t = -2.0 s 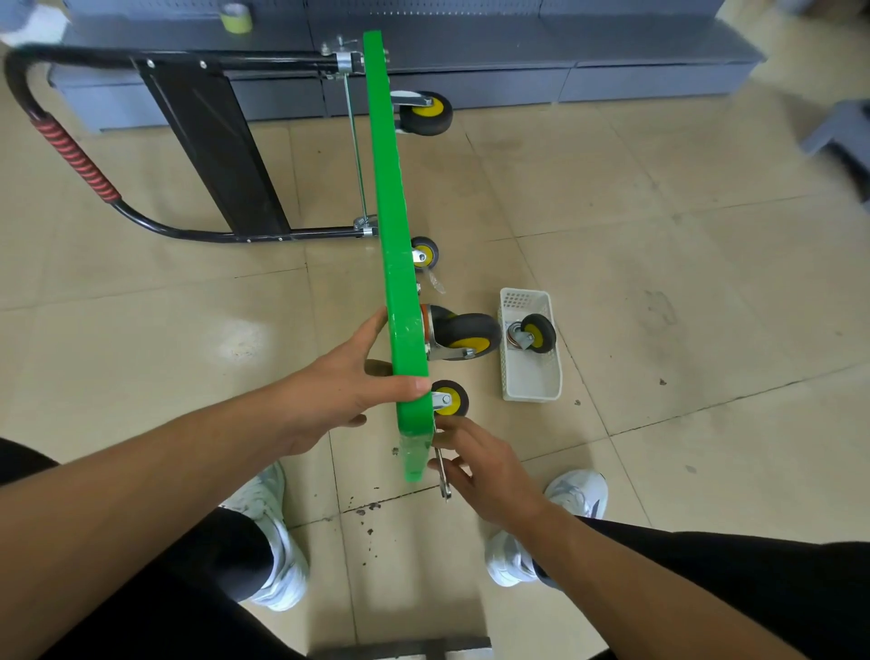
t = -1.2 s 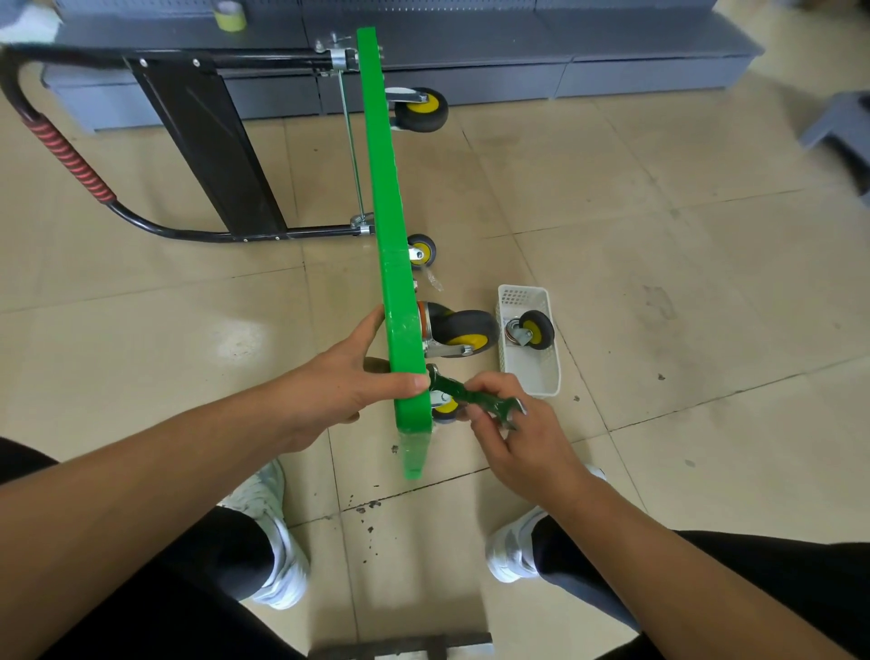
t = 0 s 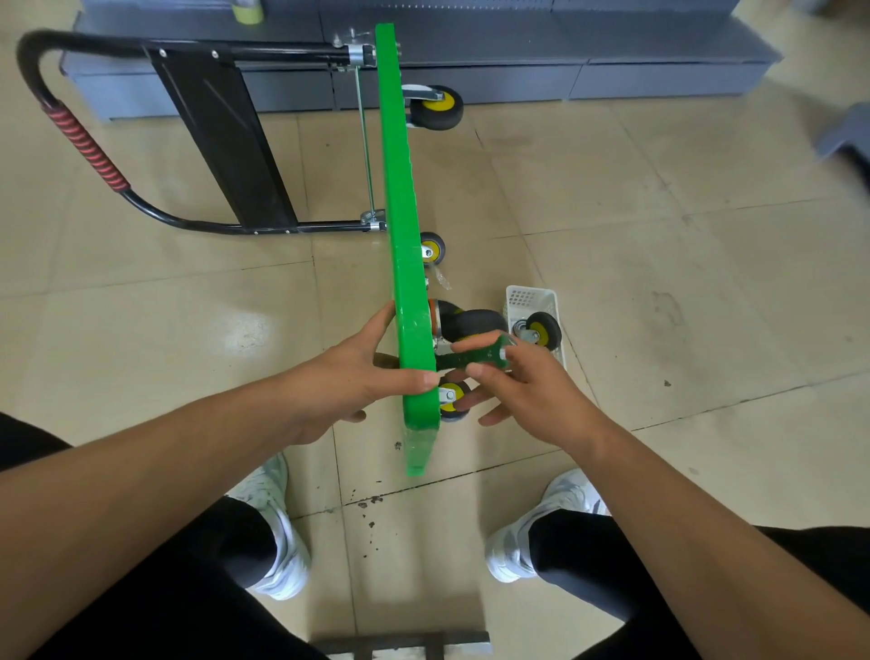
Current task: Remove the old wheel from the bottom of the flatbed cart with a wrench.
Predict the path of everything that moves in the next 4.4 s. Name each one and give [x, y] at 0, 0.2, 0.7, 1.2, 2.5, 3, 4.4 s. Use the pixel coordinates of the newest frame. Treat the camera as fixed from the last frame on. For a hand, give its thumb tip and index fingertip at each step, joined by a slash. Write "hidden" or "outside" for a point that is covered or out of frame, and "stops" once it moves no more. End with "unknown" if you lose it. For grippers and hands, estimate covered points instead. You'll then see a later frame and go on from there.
silver metal wrench: [477, 357] [471, 389] [453, 440] [495, 386] [477, 368] [469, 369] [446, 460]
right hand: [471, 364]/[455, 347] [471, 402]/[453, 373] [457, 438]/[441, 413] [503, 389]/[489, 390] [470, 373]/[464, 351] [461, 376]/[448, 356] [434, 446]/[431, 423]

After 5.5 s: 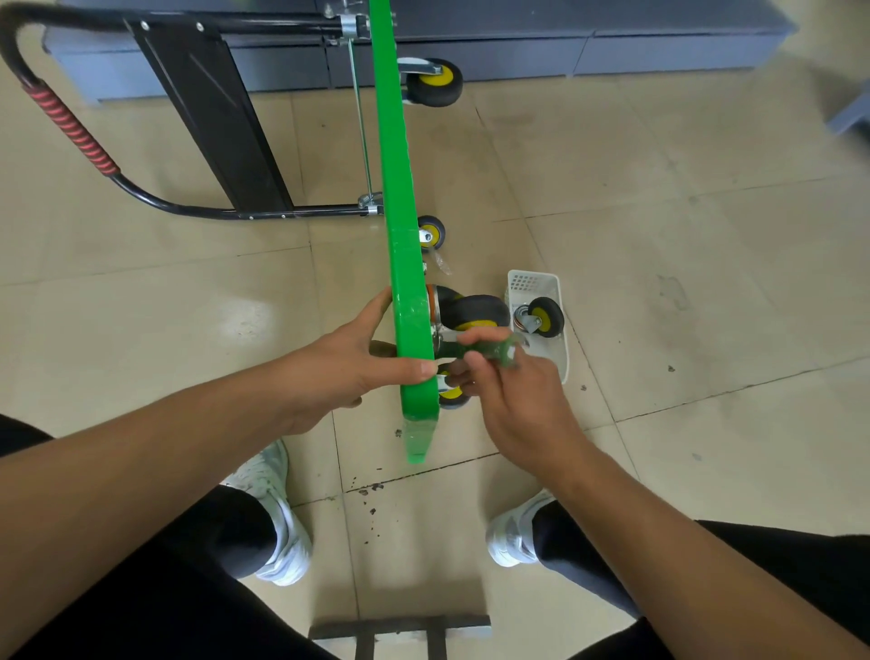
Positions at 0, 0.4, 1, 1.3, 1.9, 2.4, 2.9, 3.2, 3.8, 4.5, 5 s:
silver metal wrench: [478, 350] [461, 330] [464, 333] [449, 362] [451, 445] [455, 434] [478, 385] [473, 349] [456, 330] [445, 443] [448, 445]
right hand: [468, 350]/[455, 344] [451, 332]/[442, 331] [456, 332]/[447, 330] [437, 372]/[428, 354] [438, 441]/[435, 405] [446, 434]/[440, 407] [469, 391]/[462, 371] [466, 351]/[455, 347] [441, 343]/[437, 338] [435, 426]/[431, 402] [434, 416]/[430, 406]

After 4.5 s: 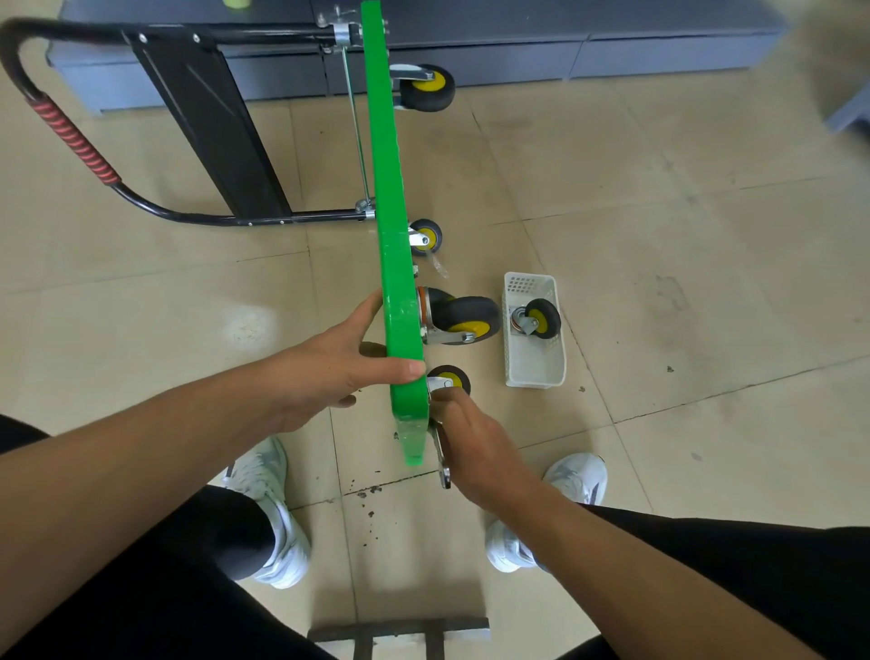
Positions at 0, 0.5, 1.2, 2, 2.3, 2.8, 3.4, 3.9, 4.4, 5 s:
silver metal wrench: [438, 444] [441, 445] [467, 416] [464, 332] [451, 342] [444, 442] [450, 427] [517, 335] [478, 191] [433, 225]
left hand: [434, 370]/[400, 282] [432, 368]/[399, 284] [431, 367]/[401, 282] [430, 368]/[400, 283] [429, 369]/[399, 282] [429, 369]/[399, 284] [429, 367]/[397, 283] [426, 304]/[366, 220] [426, 264]/[390, 164] [426, 258]/[409, 173]
right hand: [428, 427]/[423, 403] [427, 417]/[423, 407] [451, 407]/[445, 397] [448, 342]/[441, 317] [435, 349]/[428, 340] [430, 424]/[431, 404] [449, 436]/[442, 423] [494, 346]/[488, 333] [478, 166]/[472, 194] [425, 200]/[428, 225]

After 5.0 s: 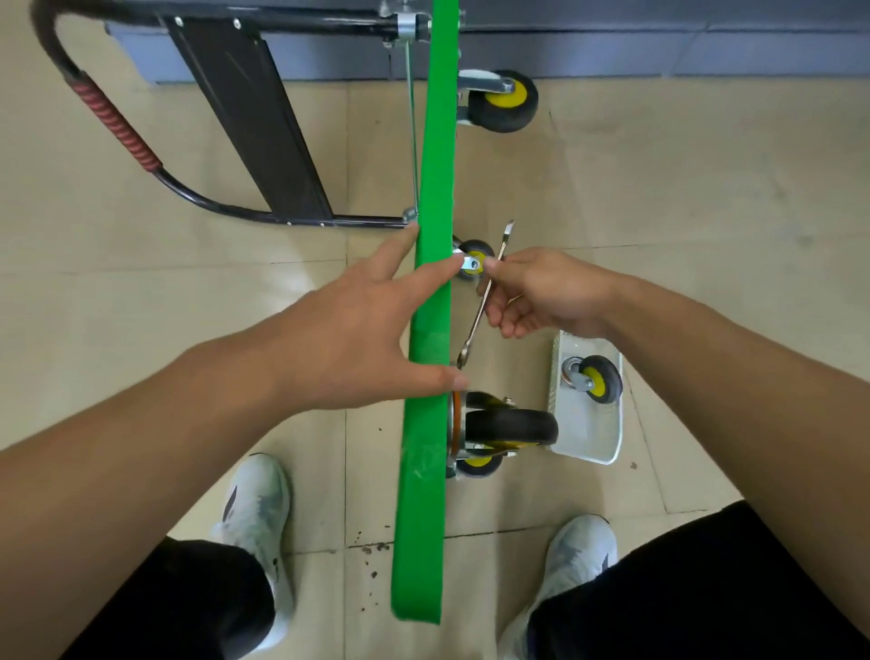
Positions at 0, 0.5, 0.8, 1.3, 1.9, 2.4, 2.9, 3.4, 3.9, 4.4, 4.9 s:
silver metal wrench: [487, 294] [476, 318] [472, 313] [458, 336] [457, 330] [456, 301] [463, 298] [474, 288] [459, 348] [456, 364] [454, 369]
left hand: [472, 384]/[464, 248] [473, 420]/[481, 269] [470, 422]/[485, 270] [469, 425]/[487, 271] [466, 423]/[486, 271] [469, 420]/[453, 242] [470, 416]/[451, 240] [472, 419]/[454, 242] [469, 420]/[455, 240] [468, 421]/[456, 240] [473, 415]/[459, 240]
right hand: [481, 262]/[481, 292] [473, 285]/[471, 317] [478, 273]/[477, 309] [459, 316]/[457, 343] [456, 301]/[453, 335] [452, 284]/[455, 317] [457, 300]/[468, 317] [474, 256]/[474, 286] [461, 330]/[456, 354] [459, 352]/[453, 374] [455, 358]/[452, 377]

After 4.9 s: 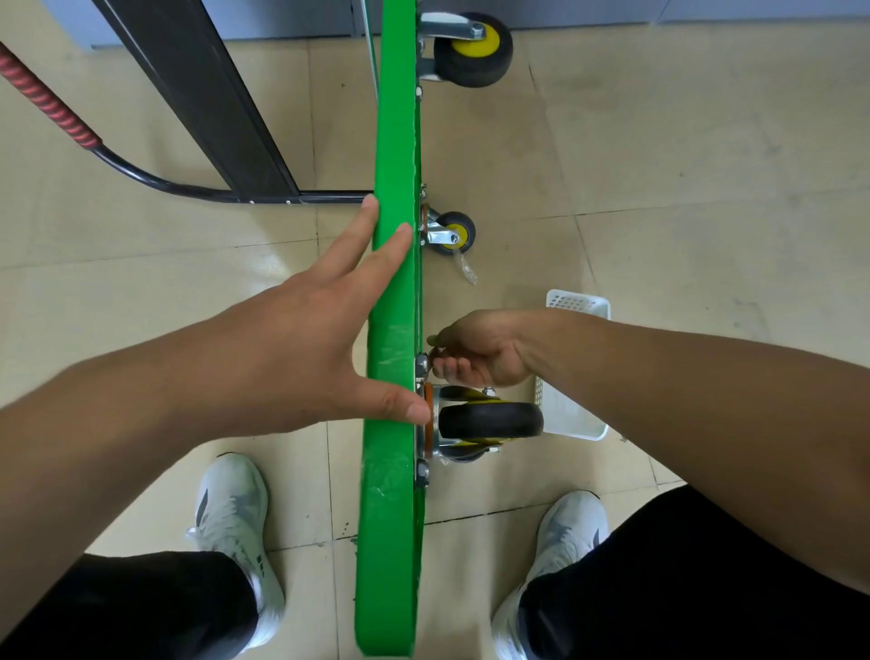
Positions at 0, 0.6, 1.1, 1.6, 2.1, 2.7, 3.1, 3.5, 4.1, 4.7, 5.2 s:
silver metal wrench: [431, 357] [428, 366] [425, 358] [431, 299] [431, 278] [431, 263] [446, 311] [431, 352] [427, 368] [430, 319] [428, 278]
right hand: [432, 345]/[428, 366] [421, 358]/[416, 364] [429, 345]/[431, 361] [424, 284]/[421, 304] [427, 294]/[440, 310] [426, 267]/[438, 290] [445, 289]/[446, 313] [434, 343]/[432, 360] [422, 364]/[416, 375] [424, 309]/[418, 340] [419, 289]/[431, 307]

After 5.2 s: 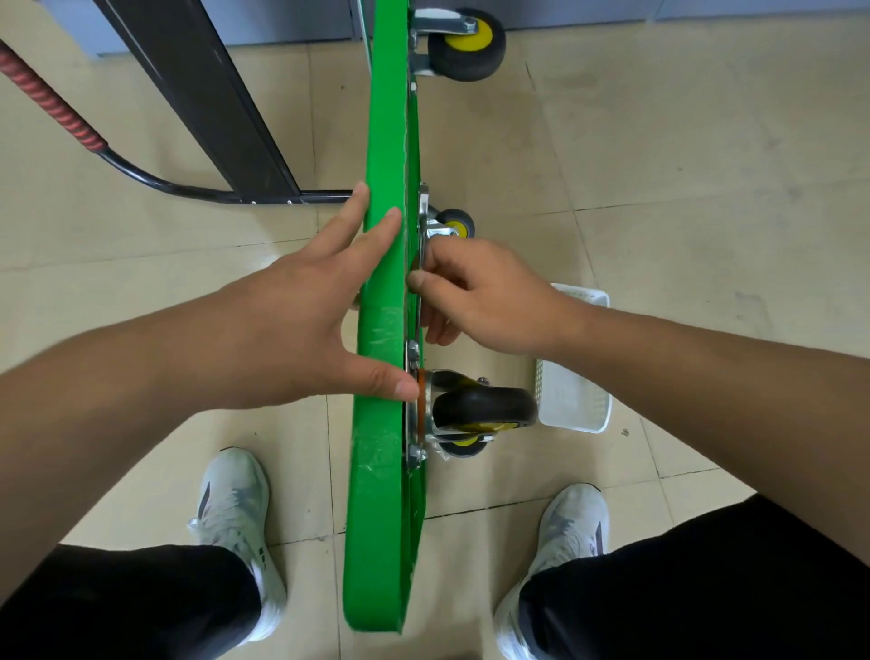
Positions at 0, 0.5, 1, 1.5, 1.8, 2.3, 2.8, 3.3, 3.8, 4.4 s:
silver metal wrench: [421, 261] [439, 237] [439, 300] [434, 329] [425, 345] [427, 355] [425, 291] [428, 262] [432, 255] [441, 310]
right hand: [412, 272]/[425, 290] [434, 220]/[436, 249] [436, 280]/[435, 311] [434, 315]/[436, 334] [428, 336]/[422, 352] [415, 349]/[411, 370] [415, 286]/[418, 314] [421, 284]/[436, 297] [425, 253]/[436, 277] [443, 291]/[445, 313]

